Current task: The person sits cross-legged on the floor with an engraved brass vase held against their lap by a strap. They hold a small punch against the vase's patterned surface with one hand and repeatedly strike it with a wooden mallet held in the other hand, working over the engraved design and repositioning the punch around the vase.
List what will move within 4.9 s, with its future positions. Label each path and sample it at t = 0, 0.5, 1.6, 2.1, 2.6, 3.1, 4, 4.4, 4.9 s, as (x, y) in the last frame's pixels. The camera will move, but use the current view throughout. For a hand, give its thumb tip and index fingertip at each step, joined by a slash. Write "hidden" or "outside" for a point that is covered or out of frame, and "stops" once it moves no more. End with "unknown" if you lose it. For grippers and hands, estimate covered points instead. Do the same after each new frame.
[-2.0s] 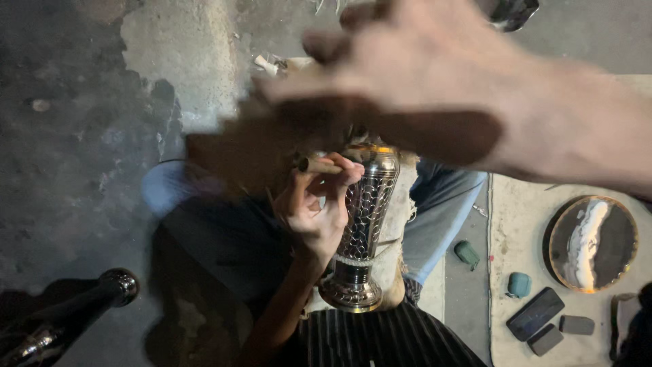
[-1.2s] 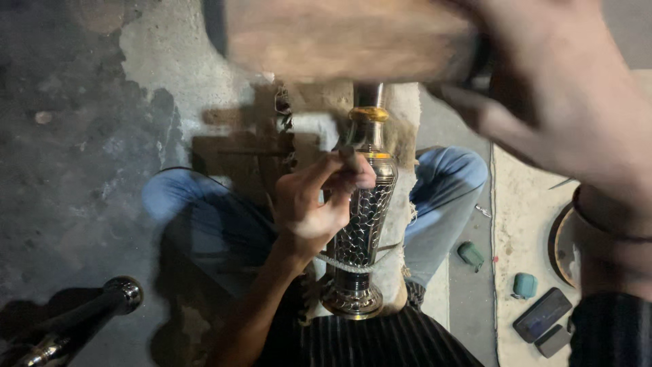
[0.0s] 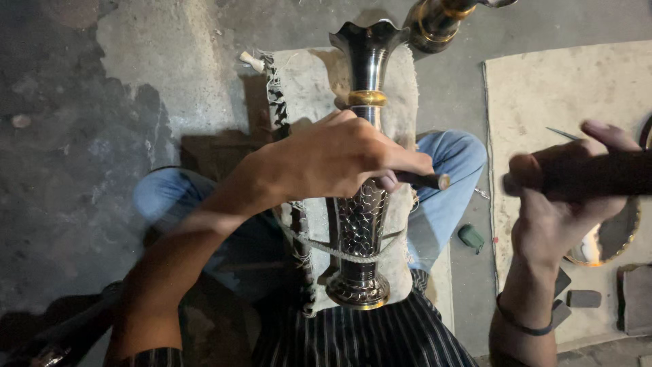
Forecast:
wooden mallet stick: (591, 175) (583, 147) (279, 90) (321, 130) (278, 170) (428, 123) (542, 125) (567, 189) (572, 191)
small metal punch: (420, 179) (411, 164) (324, 156) hidden hidden hidden (413, 166) (427, 183) (419, 180)
left hand: (397, 180)/(436, 175) (376, 157)/(426, 150) (347, 163)/(342, 162) (351, 178)/(339, 172) (341, 185)/(328, 189) (346, 192)/(333, 183) (393, 167)/(429, 146) (395, 185)/(435, 171) (392, 182)/(424, 173)
right hand: (519, 165)/(593, 137) (504, 144)/(563, 92) (384, 68)/(314, 49) (347, 114)/(242, 86) (300, 150)/(221, 147) (461, 112)/(342, 99) (476, 167)/(498, 137) (511, 178)/(585, 145) (520, 194)/(527, 161)

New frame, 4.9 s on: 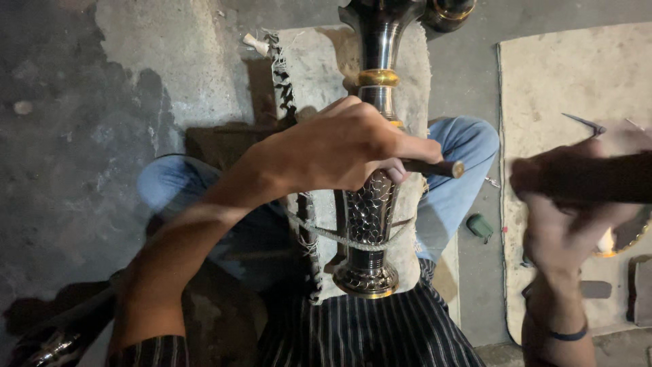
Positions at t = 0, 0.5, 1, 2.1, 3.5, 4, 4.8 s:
wooden mallet stick: (591, 178) (597, 124) (491, 76) (378, 96) (546, 172) (559, 145) (485, 12)
small metal punch: (430, 167) (413, 148) (380, 137) (331, 156) (422, 174) (408, 164) (359, 149)
left hand: (401, 169)/(435, 160) (390, 154)/(409, 134) (364, 142)/(391, 122) (354, 162)/(343, 155) (398, 170)/(439, 165) (395, 157)/(418, 147) (363, 161)/(367, 159)
right hand: (534, 182)/(544, 147) (546, 124)/(572, 106) (537, 111)/(488, 49) (431, 77)/(351, 47) (544, 163)/(608, 144) (533, 146)/(563, 91) (484, 82)/(457, 43)

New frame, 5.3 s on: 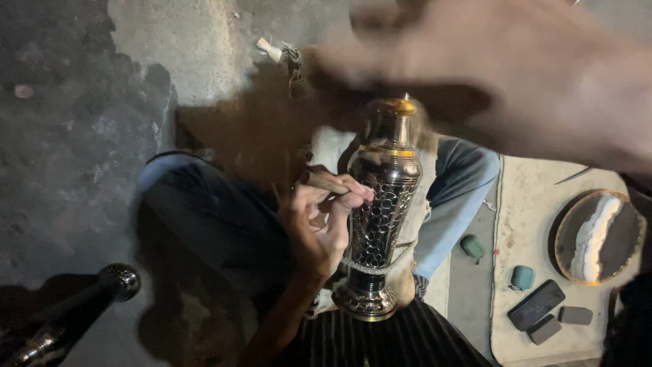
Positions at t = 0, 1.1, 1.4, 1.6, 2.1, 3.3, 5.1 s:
wooden mallet stick: (306, 102) (460, 110) (477, 118) (490, 84) (560, 72) (508, 130) hidden
small metal punch: (328, 185) (361, 168) (375, 168) (391, 160) (394, 168) (399, 166) (267, 151)
left hand: (356, 192)/(340, 188) (373, 178)/(371, 175) (377, 170)/(385, 177) (381, 170)/(400, 168) (386, 175)/(406, 161) (383, 174)/(401, 157) (304, 165)/(283, 146)
right hand: (433, 97)/(329, 75) (515, 101)/(480, 59) (483, 131)/(456, 61) (462, 132)/(491, 54) (484, 130)/(501, 52) (509, 139)/(533, 64) unknown

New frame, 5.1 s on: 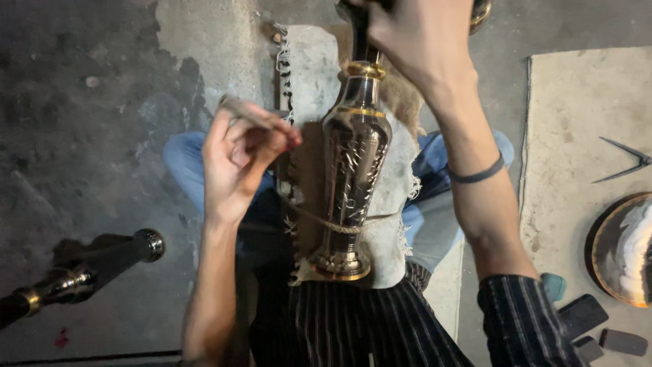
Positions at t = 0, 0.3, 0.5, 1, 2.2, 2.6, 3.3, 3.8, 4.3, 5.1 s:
wooden mallet stick: hidden (458, 32) (528, 105) (532, 120) (470, 211) (485, 212) (596, 158) (570, 46) (290, 32) (529, 87)
small metal punch: (255, 118) (341, 114) (397, 102) (433, 118) (441, 186) (441, 183) (433, 145) (384, 123) (341, 132) (322, 89)
left hand: (288, 133)/(270, 115) (358, 143)/(359, 124) (396, 136)/(416, 86) (408, 128)/(440, 101) (407, 176)/(459, 182) (402, 172)/(468, 177) (403, 135)/(439, 130) (376, 139)/(389, 115) (348, 143)/(353, 133) (349, 121)/(344, 111)

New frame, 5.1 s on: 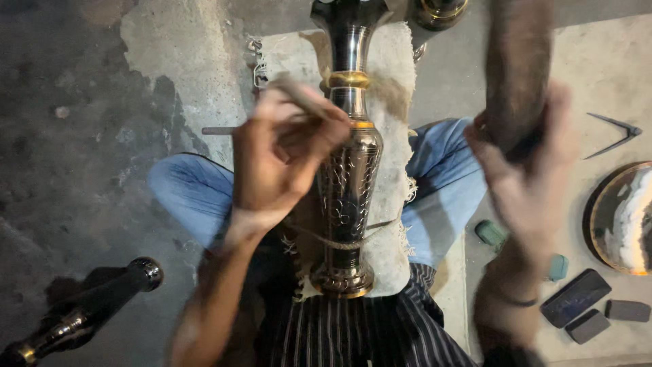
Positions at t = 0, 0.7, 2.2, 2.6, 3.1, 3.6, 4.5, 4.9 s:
wooden mallet stick: (517, 76) (550, 137) (563, 142) (494, 102) (319, 69) (474, 104) (563, 131) (555, 149)
small metal punch: (306, 102) (415, 135) (412, 148) (391, 137) (331, 154) (308, 160) (413, 141) (426, 155)
left hand: (338, 132)/(332, 122) (374, 138)/(414, 120) (384, 147)/(416, 140) (372, 143)/(388, 132) (339, 161)/(342, 154) (326, 160)/(319, 156) (386, 147)/(418, 130) (382, 151)/(428, 144)
right hand: (470, 133)/(516, 81) (498, 149)/(544, 121) (497, 152)/(568, 95) (493, 128)/(479, 84) (436, 76)/(360, 53) (497, 108)/(479, 20) (498, 130)/(553, 100) (473, 161)/(535, 122)

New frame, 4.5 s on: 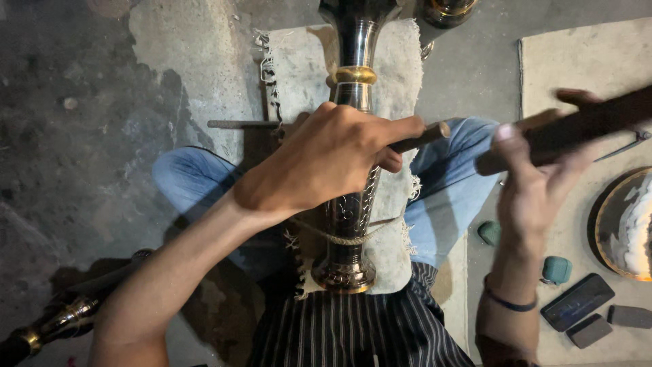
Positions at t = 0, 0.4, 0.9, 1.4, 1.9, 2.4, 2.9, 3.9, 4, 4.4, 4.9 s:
wooden mallet stick: (570, 133) (562, 151) (488, 182) (517, 165) (608, 112) (416, 104) (357, 114) (494, 123) (541, 124) (489, 132) (530, 179)
small metal punch: (418, 139) (430, 153) (428, 175) (422, 166) (399, 145) (362, 156) (327, 166) (412, 132) (412, 131) (420, 144) (428, 168)
left hand: (390, 145)/(423, 129) (386, 149)/(433, 142) (382, 167)/(442, 164) (371, 145)/(426, 145) (380, 147)/(396, 142) (360, 154)/(365, 145) (347, 168)/(341, 165) (398, 154)/(413, 127) (398, 153)/(414, 127) (398, 157)/(427, 134) (382, 164)/(442, 153)
right hand: (504, 130)/(561, 100) (478, 161)/(542, 122) (459, 180)/(525, 154) (483, 182)/(537, 146) (506, 151)/(563, 86) (465, 104)/(436, 55) (416, 88)/(316, 67) (466, 147)/(489, 142) (489, 137)/(520, 130) (476, 150)/(529, 88) (460, 189)/(509, 165)

